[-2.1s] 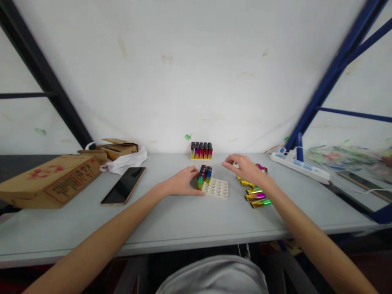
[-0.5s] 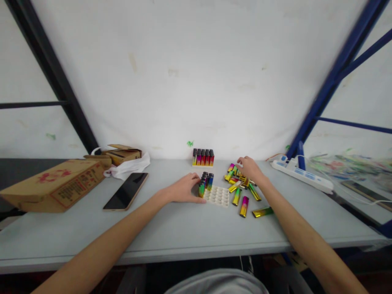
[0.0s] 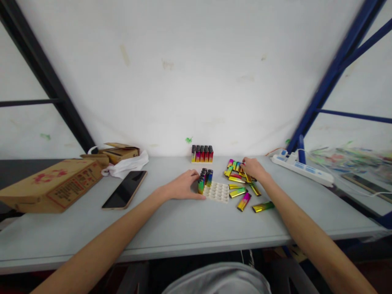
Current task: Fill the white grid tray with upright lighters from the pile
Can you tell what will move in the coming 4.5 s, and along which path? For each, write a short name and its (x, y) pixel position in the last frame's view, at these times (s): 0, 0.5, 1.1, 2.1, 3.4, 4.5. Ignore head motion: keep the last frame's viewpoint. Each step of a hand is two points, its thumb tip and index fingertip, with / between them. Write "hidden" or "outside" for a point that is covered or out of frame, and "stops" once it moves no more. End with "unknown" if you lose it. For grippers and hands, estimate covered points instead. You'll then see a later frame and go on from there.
red and gold lighter: (244, 171) (237, 160) (228, 163) (212, 184) (209, 180) (209, 180)
right hand: (242, 164)/(244, 163) (234, 154)/(233, 157) (221, 162)/(230, 172) (210, 178)/(218, 187) (226, 163)/(226, 165) (224, 157)/(224, 160)

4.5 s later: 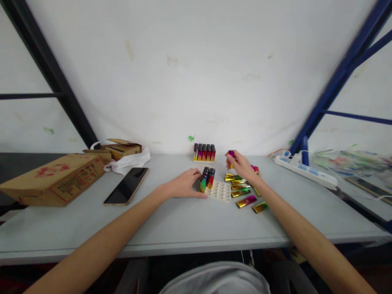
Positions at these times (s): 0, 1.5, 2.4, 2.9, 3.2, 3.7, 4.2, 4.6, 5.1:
purple and gold lighter: (230, 159) (220, 181) (210, 183) (210, 183) (210, 183) (210, 183) (210, 183) (210, 183) hidden
green and gold lighter: (232, 164) (232, 164) (233, 166) (234, 167) (233, 162) (229, 163) (227, 168) (226, 165) (212, 184)
right hand: (226, 156)/(226, 159) (215, 174)/(223, 180) (228, 163)/(230, 169) (235, 167)/(236, 167) (233, 164)/(234, 163) (226, 157)/(226, 162) (224, 160)/(230, 172) (225, 158)/(222, 169) (214, 180)/(218, 179)

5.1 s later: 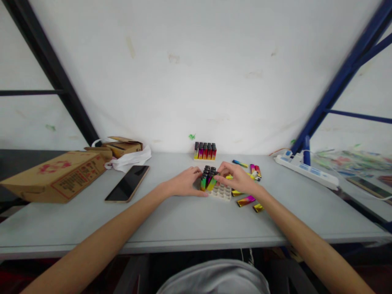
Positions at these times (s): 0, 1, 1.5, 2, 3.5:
blue and gold lighter: (239, 163) (239, 163) (234, 158) (233, 166) (222, 173)
right hand: (215, 178)/(219, 177) (239, 165)/(237, 161) (231, 160)/(231, 158) (223, 164)/(233, 173) (216, 178)/(222, 180)

